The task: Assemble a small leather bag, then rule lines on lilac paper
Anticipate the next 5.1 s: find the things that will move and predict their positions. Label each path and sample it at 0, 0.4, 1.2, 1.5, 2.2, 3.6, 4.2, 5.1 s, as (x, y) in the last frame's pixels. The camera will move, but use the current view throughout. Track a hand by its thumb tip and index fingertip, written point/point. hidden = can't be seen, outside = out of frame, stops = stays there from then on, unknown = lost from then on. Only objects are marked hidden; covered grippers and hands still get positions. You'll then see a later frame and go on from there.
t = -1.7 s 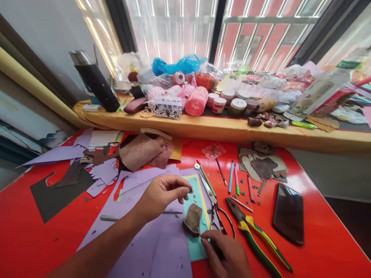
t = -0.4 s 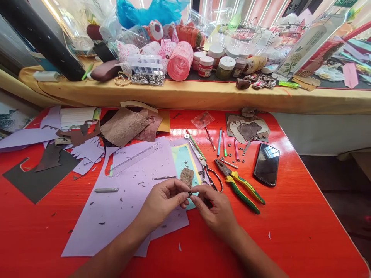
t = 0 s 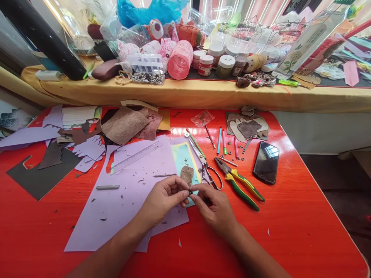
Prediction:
left hand: (193, 193)/(188, 191) (193, 197)/(192, 192) (194, 191)/(190, 195) (194, 190)/(188, 197) (188, 192)/(192, 195) (194, 192)/(190, 200) stops
right hand: (192, 195)/(188, 191) (194, 193)/(191, 192) (194, 193)/(192, 200) (193, 193)/(193, 202) (194, 192)/(192, 196) (193, 196)/(191, 194) stops

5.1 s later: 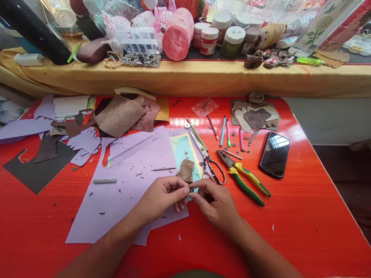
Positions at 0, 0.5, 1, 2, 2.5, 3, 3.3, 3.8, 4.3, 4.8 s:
small brown leather bag piece: (186, 170) (186, 170) (186, 170) (186, 170) (186, 173) (183, 177) (183, 180) stops
small dark metal snap fastener: (191, 190) (189, 191) (189, 191) (189, 192) (190, 189) (185, 181) (183, 172) stops
left hand: (195, 189)/(189, 195) (193, 190)/(186, 196) (192, 190)/(186, 197) (180, 174)/(179, 179) (183, 161)/(189, 160) (179, 167)/(184, 166) (179, 167)/(183, 170) stops
right hand: (191, 193)/(188, 190) (190, 194)/(187, 190) (191, 193)/(188, 190) (191, 195)/(189, 194) (193, 190)/(192, 196) (188, 181)/(186, 184) (185, 173)/(183, 176) (185, 171)/(186, 176) (185, 171)/(188, 175) (187, 170)/(187, 170)

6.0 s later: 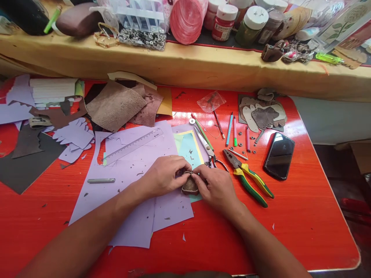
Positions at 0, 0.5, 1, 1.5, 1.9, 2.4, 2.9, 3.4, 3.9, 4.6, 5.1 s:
left hand: (185, 174)/(188, 175) (188, 172)/(189, 174) (188, 175)/(186, 178) (189, 174)/(189, 177) (189, 177)/(188, 178) (191, 178)/(188, 181) stops

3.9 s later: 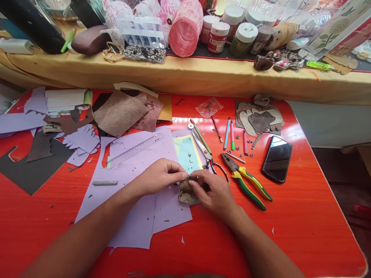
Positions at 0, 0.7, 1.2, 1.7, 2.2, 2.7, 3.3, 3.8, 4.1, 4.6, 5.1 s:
small brown leather bag piece: (187, 192) (187, 192) (188, 192) (188, 192) (188, 193) (188, 192) (187, 192) (187, 191) (189, 185) (190, 185) (189, 191)
left hand: (190, 176)/(187, 183) (190, 178)/(186, 184) (190, 177)/(186, 183) (190, 177)/(186, 183) (190, 177)/(187, 184) (190, 176)/(187, 183) (190, 177)/(187, 184) (189, 178)/(187, 180) (188, 175)/(191, 177) (189, 175)/(191, 177) (192, 180)/(187, 182)

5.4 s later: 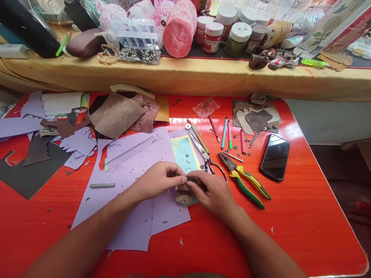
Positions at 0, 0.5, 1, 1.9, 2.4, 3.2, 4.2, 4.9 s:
small brown leather bag piece: (185, 192) (185, 192) (185, 192) (188, 180) stops
small dark metal snap fastener: (187, 180) (187, 179) (187, 179) (190, 180) (189, 181) (188, 181) (187, 180) (185, 187)
right hand: (189, 182)/(186, 179) (189, 182)/(184, 179) (189, 182)/(184, 178) (192, 181)/(189, 184) (190, 182)/(189, 184) (189, 184)/(185, 179) (188, 183)/(184, 178) (185, 191)/(185, 185)

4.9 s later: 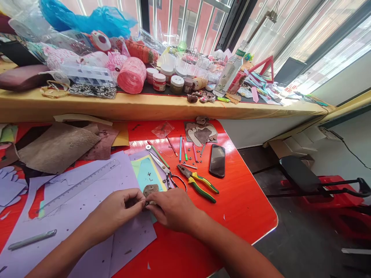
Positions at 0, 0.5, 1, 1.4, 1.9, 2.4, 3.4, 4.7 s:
small dark metal snap fastener: (147, 203) hidden hidden hidden hidden hidden (153, 196) (154, 196)
tiny metal snap cap: hidden hidden hidden hidden hidden (171, 170) (155, 194) (156, 195)
left hand: (148, 201)/(142, 211) (150, 196)/(146, 207) (150, 192)/(147, 204) (150, 191)/(146, 204) (149, 190)/(146, 204) (149, 189)/(151, 194) (154, 198)/(152, 207) (148, 191)/(149, 188)
right hand: (148, 207)/(148, 202) (186, 172)/(185, 171) (195, 156)/(195, 155) (193, 151)/(193, 149) (191, 150)/(190, 150) (171, 166)/(176, 170) (154, 193)/(158, 198) (154, 193)/(160, 198)

